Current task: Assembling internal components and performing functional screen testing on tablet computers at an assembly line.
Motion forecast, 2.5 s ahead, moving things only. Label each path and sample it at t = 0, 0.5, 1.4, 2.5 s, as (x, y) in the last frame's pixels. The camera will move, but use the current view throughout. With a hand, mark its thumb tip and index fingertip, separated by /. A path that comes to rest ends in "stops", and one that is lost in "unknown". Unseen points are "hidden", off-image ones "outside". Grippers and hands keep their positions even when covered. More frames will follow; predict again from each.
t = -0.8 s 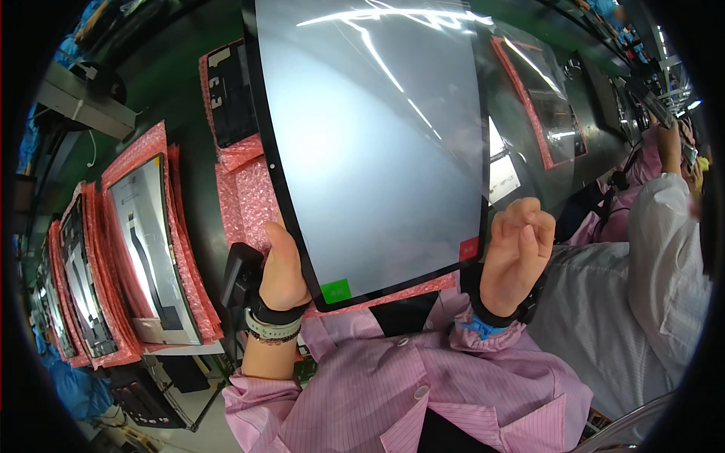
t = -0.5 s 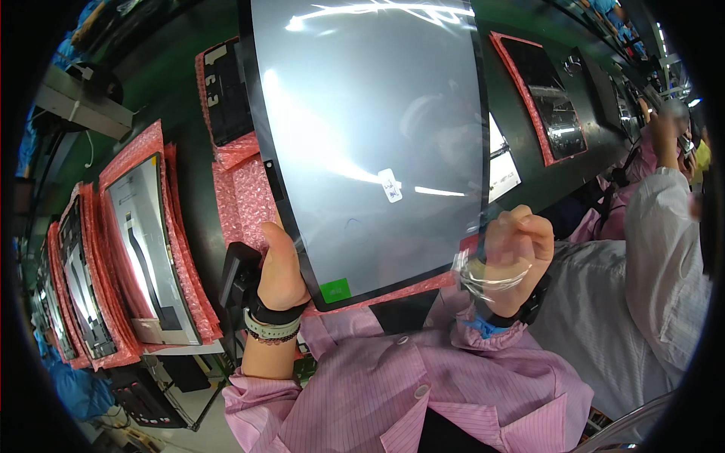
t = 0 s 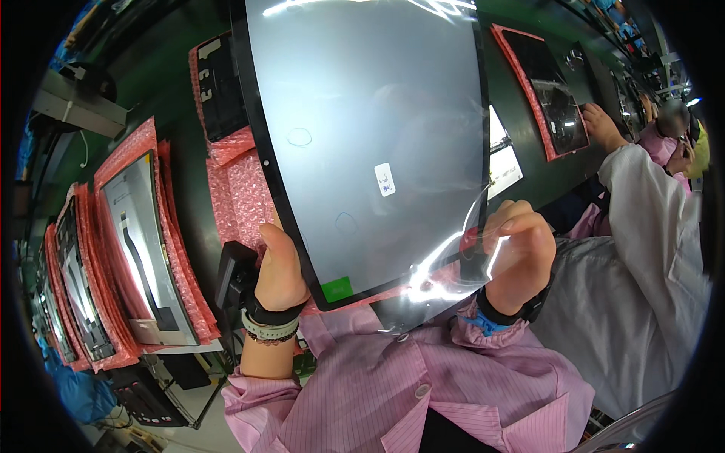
tablet with lit grey screen: (368, 145) (368, 143) (361, 140) (410, 152)
clear protective film: (379, 153) (380, 145) (361, 143) (451, 128)
left hand: (246, 225)/(317, 189) (261, 228)/(314, 184) (249, 216)/(314, 180) (309, 241)/(324, 173)
right hand: (537, 234)/(504, 226) (454, 291)/(444, 282) (454, 290)/(441, 284) (541, 175)/(536, 170)

